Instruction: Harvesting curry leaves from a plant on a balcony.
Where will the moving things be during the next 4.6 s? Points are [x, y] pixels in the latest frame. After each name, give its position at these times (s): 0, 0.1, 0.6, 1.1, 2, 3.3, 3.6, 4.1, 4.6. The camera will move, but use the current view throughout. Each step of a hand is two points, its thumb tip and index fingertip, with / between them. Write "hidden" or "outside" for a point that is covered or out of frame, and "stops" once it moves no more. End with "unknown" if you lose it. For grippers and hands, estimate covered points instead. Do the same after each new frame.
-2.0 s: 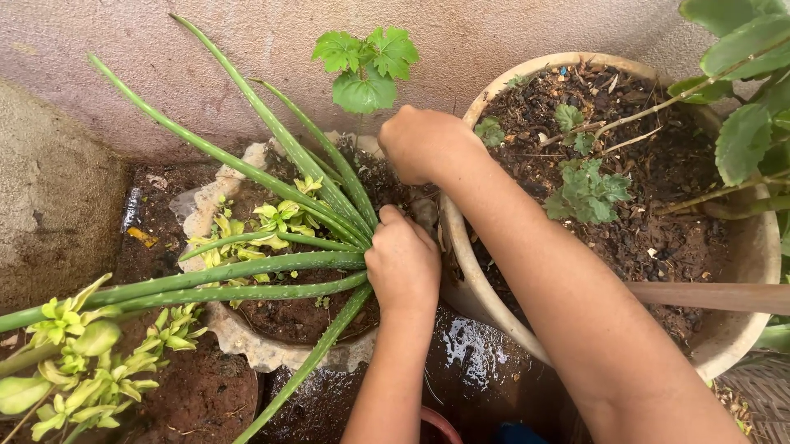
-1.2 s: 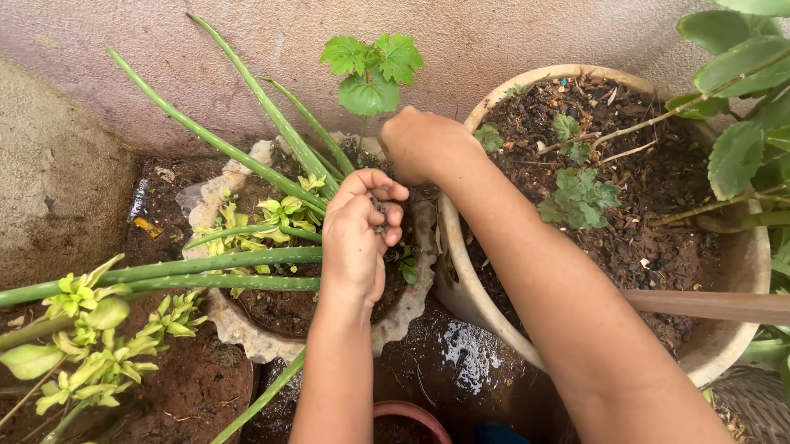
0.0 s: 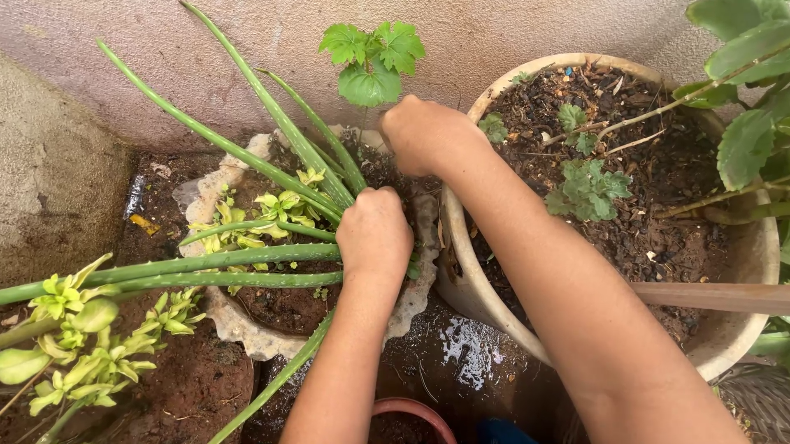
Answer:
left hand: [386, 218]/[388, 212] [386, 219]/[388, 212] [384, 218]/[387, 211] [395, 214]/[388, 211] [382, 174]/[383, 189] [373, 189]/[370, 188] [376, 192]/[369, 188] [373, 193]/[370, 191] [368, 190]/[368, 190]
right hand: [418, 159]/[405, 149] [419, 160]/[406, 152] [421, 160]/[411, 153] [420, 160]/[408, 152] [416, 164]/[408, 152] [401, 171]/[389, 160] [408, 166]/[395, 159] [399, 168]/[382, 158] [395, 167]/[387, 158]

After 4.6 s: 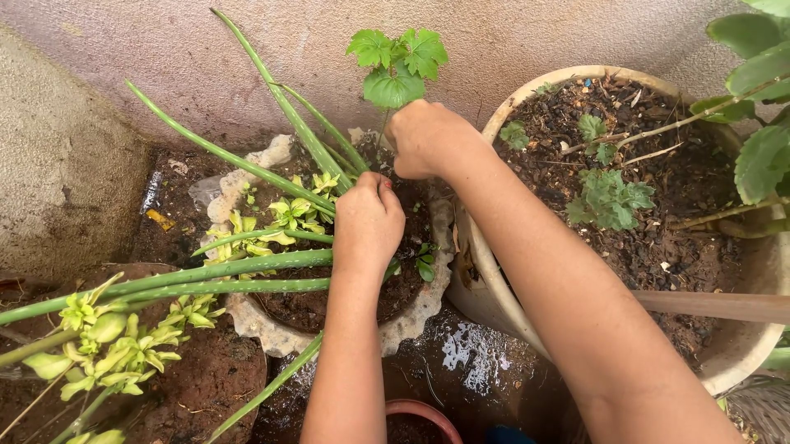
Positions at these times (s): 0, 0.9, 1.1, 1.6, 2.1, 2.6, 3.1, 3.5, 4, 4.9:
left hand: [384, 184]/[384, 184] [383, 185]/[384, 185] [383, 184]/[384, 185] [384, 184]/[385, 186] [385, 184]/[384, 184] [382, 185]/[383, 184] [381, 185]/[382, 185] [383, 177]/[382, 178] [388, 163]/[413, 159] outside/[683, 377]
right hand: [412, 162]/[404, 153] [401, 141]/[407, 144] [395, 142]/[406, 142] [406, 185]/[418, 167] [418, 164]/[420, 153] [416, 163]/[419, 153] [401, 155]/[416, 146] [397, 151]/[409, 149] [427, 231]/[422, 206] outside

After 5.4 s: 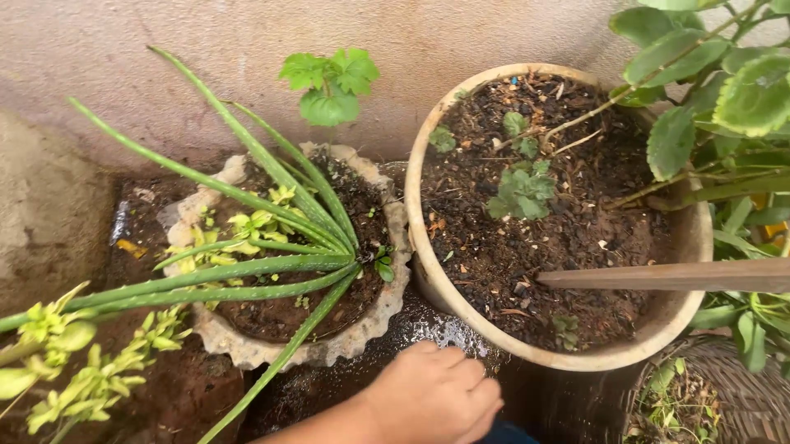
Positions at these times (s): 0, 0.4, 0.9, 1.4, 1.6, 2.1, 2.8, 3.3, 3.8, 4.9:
left hand: [488, 397]/[468, 393] [384, 353]/[389, 324] [379, 351]/[381, 328] [387, 357]/[389, 338] stops

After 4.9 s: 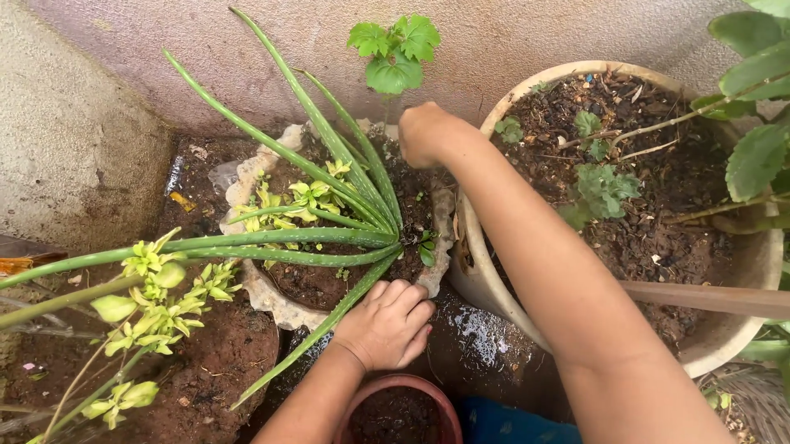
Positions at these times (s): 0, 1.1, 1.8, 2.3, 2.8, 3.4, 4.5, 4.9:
small clump of weeds and soil debris: hidden hidden hidden hidden [377, 129] [400, 102] hidden hidden
right hand: [414, 148]/[415, 148] [405, 134]/[402, 137] [401, 172]/[398, 153] [394, 163]/[389, 151] [383, 141]/[387, 136] [381, 85]/[385, 88] [423, 171]/[412, 161] [418, 167]/[411, 153]

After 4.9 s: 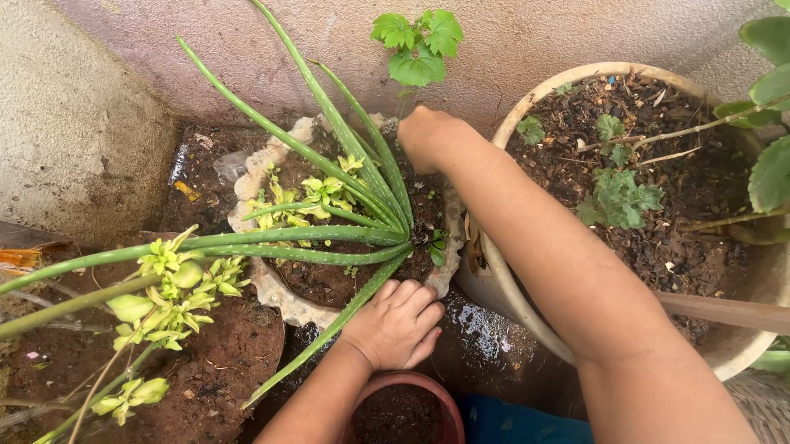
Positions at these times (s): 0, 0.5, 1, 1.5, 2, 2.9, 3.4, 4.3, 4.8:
small clump of weeds and soil debris: hidden [411, 133] hidden hidden hidden hidden hidden [456, 250] hidden
right hand: [426, 165]/[419, 150] [416, 151]/[413, 152] [431, 230]/[424, 222] [428, 236]/[422, 219] [430, 228]/[429, 220] [441, 232]/[437, 228] [436, 234]/[429, 231] [455, 280]/[452, 267] outside

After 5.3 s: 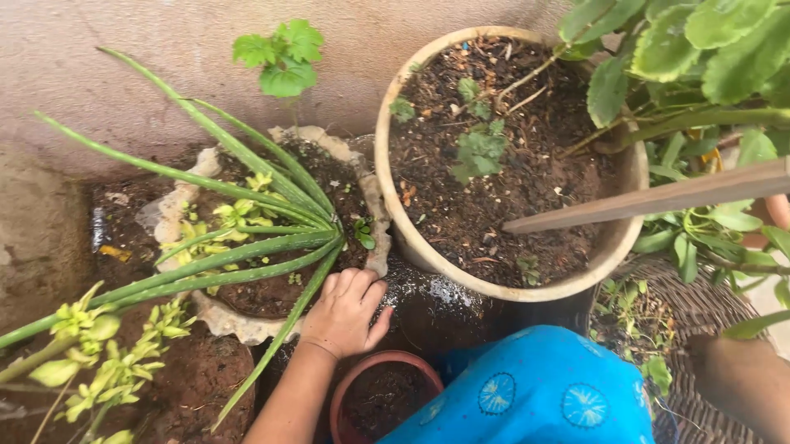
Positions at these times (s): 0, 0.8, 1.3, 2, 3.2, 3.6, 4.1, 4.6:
left hand: [388, 309]/[382, 285] [388, 310]/[382, 283] [378, 313]/[373, 286] [380, 310]/[374, 283] [273, 182]/[271, 161] [330, 178]/[335, 148] [318, 179]/[325, 165] [319, 180]/[318, 166]
right hand: [697, 363]/[689, 351] [354, 206]/[334, 195] [344, 160]/[337, 156] [347, 156]/[326, 143] [322, 135]/[308, 137] [316, 110]/[305, 110] [350, 144]/[344, 140] [342, 163]/[336, 155]

